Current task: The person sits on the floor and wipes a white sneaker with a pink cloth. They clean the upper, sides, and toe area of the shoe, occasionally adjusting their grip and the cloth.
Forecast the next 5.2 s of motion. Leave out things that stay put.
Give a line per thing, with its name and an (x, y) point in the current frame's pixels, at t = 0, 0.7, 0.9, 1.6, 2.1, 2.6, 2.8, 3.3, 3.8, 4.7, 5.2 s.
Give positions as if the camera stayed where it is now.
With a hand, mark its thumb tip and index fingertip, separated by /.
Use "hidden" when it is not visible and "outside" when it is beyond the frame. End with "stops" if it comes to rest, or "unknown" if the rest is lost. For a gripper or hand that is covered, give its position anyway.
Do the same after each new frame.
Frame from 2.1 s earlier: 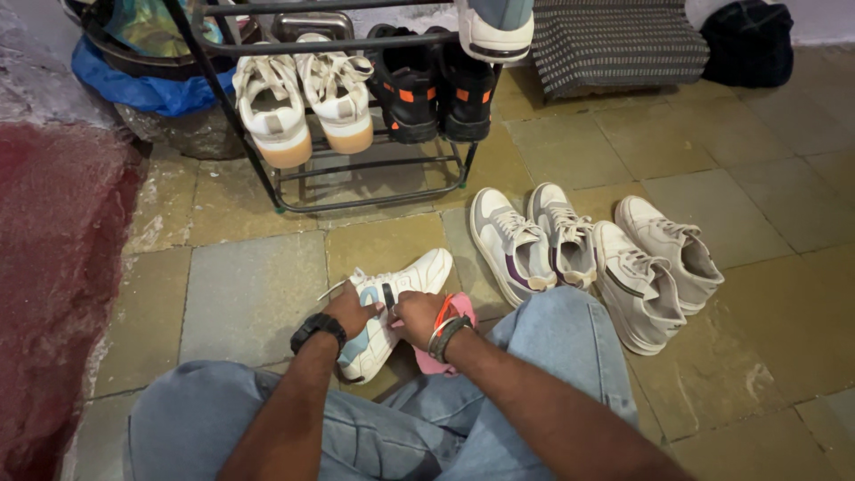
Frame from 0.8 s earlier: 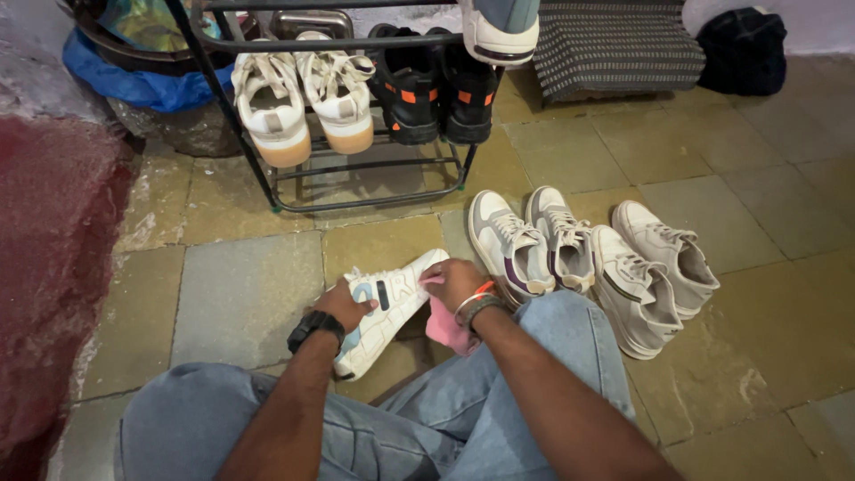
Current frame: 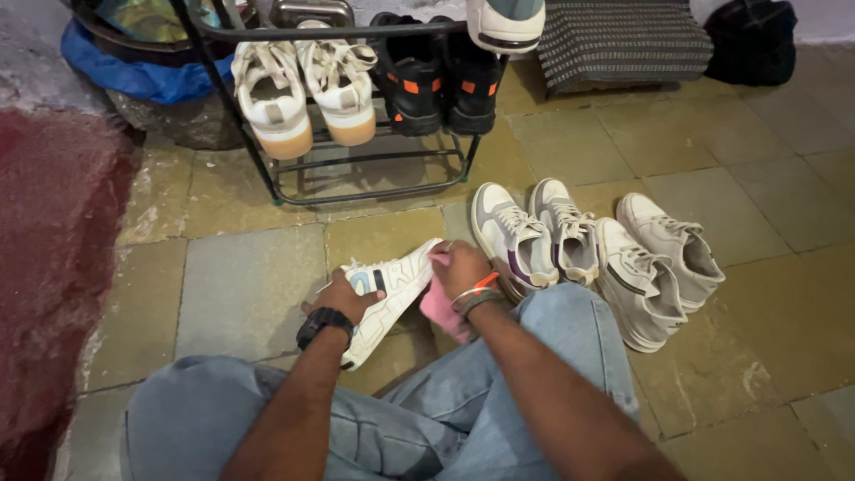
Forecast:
white sneaker with light blue heel: (385, 295) (388, 292) (388, 292) (386, 292) (382, 294) (375, 300) (379, 329) (354, 279) stops
pink cloth: (441, 305) (426, 336) (423, 341) (420, 339) (413, 323) (408, 324) (415, 327) (411, 325) (398, 328) (398, 305) (398, 314)
left hand: (384, 297)/(341, 272) (378, 298)/(344, 270) (376, 297)/(345, 270) (379, 298)/(342, 269) (380, 295)/(343, 268) (368, 288)/(342, 274) (404, 287)/(384, 268) (402, 293)/(393, 276) (377, 285)/(376, 281) (383, 274)/(376, 266) (382, 264)/(379, 267)
right hand: (431, 259)/(432, 255) (387, 315)/(387, 300) (388, 313)/(385, 301) (390, 316)/(386, 305) (407, 288)/(397, 286) (400, 279)/(404, 281) (401, 280)/(406, 280) (401, 279)/(401, 275) (401, 300)/(400, 289) (396, 301)/(398, 275) (390, 296)/(387, 282)

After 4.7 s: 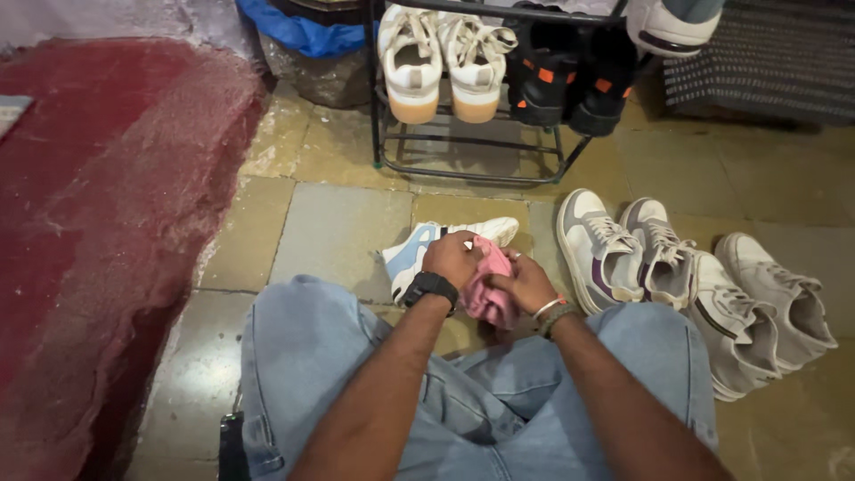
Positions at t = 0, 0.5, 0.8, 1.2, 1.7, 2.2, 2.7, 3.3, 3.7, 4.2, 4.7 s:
pink cloth: (489, 283) (492, 291) (495, 296) (499, 292) stops
left hand: (484, 250)/(477, 241) (491, 239)/(483, 242) (471, 208)/(468, 204) (255, 365)/(233, 343) (275, 456)/(246, 438) (270, 468)/(231, 446) outside/(226, 447) outside/(228, 427) (256, 480)/(239, 402) outside/(254, 418) (250, 450)/(227, 390)
right hand: (490, 278)/(493, 256) (488, 271)/(485, 259) (494, 268)/(499, 261) (500, 266)/(513, 260) stops

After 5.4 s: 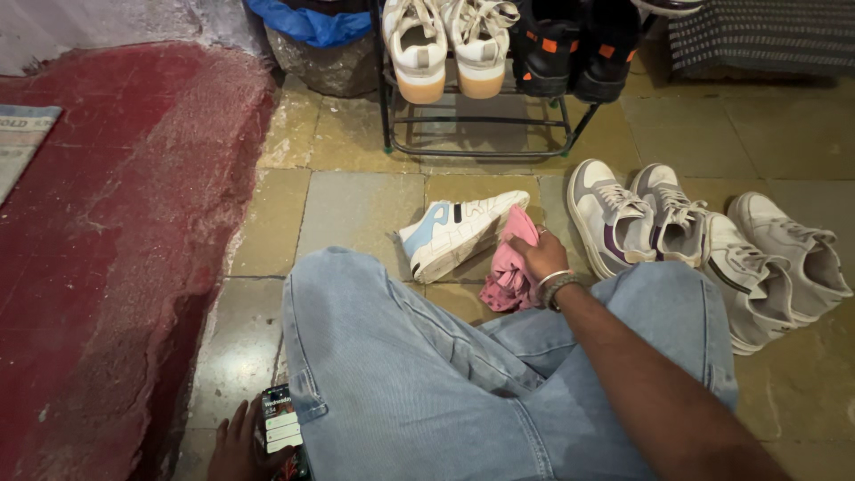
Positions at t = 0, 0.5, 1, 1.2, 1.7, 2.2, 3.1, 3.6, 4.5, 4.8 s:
white sneaker with light blue heel: (458, 230) (458, 230) (458, 230) (458, 230) (458, 230) (458, 230) (458, 230) (458, 230) (463, 232) (473, 240)
left hand: (291, 449)/(258, 395) (278, 441)/(237, 390) (277, 455)/(235, 406) (280, 464)/(237, 412) (290, 453)/(247, 407) (294, 443)/(251, 414) (285, 438)/(263, 458) (314, 250)/(304, 260) (449, 242)/(428, 209) (461, 260)/(435, 216)
right hand: (509, 237)/(526, 231) (510, 238)/(525, 232) (511, 239)/(525, 233) (511, 239)/(525, 232) (511, 240)/(525, 234) (511, 240)/(526, 233) (510, 238)/(525, 232) (515, 232)/(527, 222) (526, 231)/(523, 208) (527, 228)/(518, 208)

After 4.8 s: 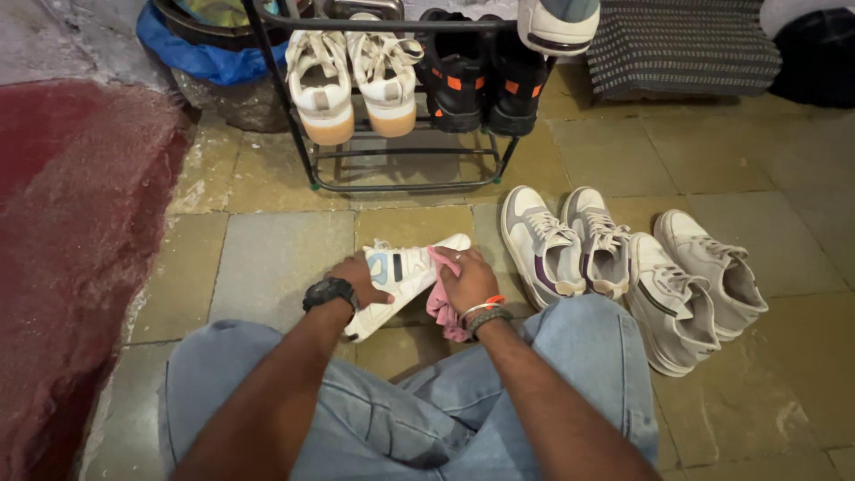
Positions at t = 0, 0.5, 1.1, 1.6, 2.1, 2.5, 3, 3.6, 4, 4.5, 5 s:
pink cloth: (444, 298) (430, 308) (434, 300) (425, 343) (420, 322) (411, 340) (422, 328) (433, 340) (438, 320) (436, 348) (452, 308)
left hand: (389, 303)/(361, 257) (395, 292)/(364, 256) (391, 288)/(372, 260) (388, 287)/(371, 264) stops
right hand: (447, 268)/(437, 248) (429, 287)/(427, 274) (435, 282)/(431, 268) (405, 317)/(401, 304) (416, 296)/(421, 285) (400, 316)/(393, 297) (415, 301)/(408, 287) (385, 353)/(367, 335) (429, 292)/(421, 293) (387, 332)/(388, 332) (456, 280)/(445, 272)

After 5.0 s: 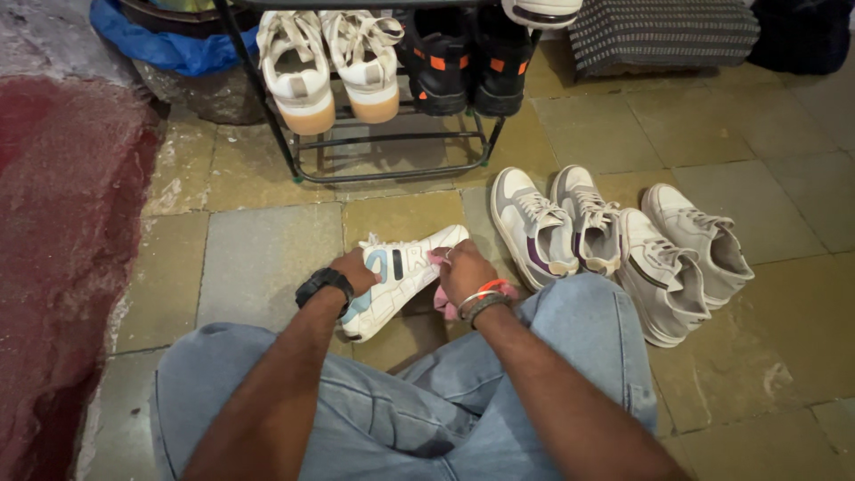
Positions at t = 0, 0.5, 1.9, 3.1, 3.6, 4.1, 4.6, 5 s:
pink cloth: (446, 293) (435, 298) stops
left hand: (379, 278)/(363, 258) (380, 278)/(365, 260) outside outside outside outside (206, 365)/(153, 349) (259, 318)/(238, 303)
right hand: (448, 264)/(437, 257) (435, 274)/(427, 261) stops

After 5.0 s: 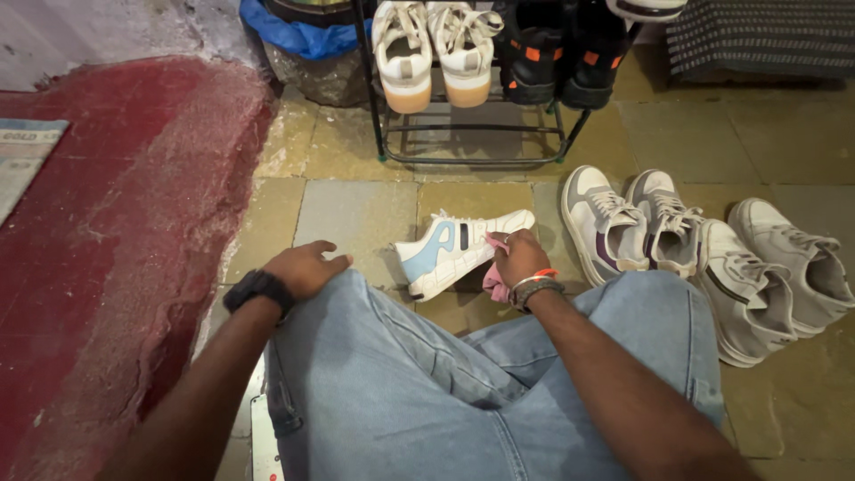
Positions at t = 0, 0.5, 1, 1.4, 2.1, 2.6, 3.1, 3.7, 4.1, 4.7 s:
pink cloth: (494, 274) (497, 279) (483, 272) (476, 297) (477, 292) (479, 267) (480, 298) (483, 272) (458, 309) (486, 259)
left hand: (347, 261)/(329, 248) (458, 240)/(429, 233) (460, 245)/(432, 233) (457, 245)/(429, 233) (442, 252)/(428, 231) (441, 262)/(434, 243) (450, 250)/(445, 242) (449, 242)/(440, 241) (456, 231)/(442, 237) (454, 222)/(439, 239)
right hand: (501, 248)/(498, 240) (500, 251)/(506, 249) (484, 249)/(484, 239) (470, 268)/(461, 251) (473, 266)/(467, 249) (480, 247)/(470, 228) (471, 271)/(464, 255) (484, 245)/(480, 223) (448, 288)/(442, 268) (488, 243)/(484, 221)

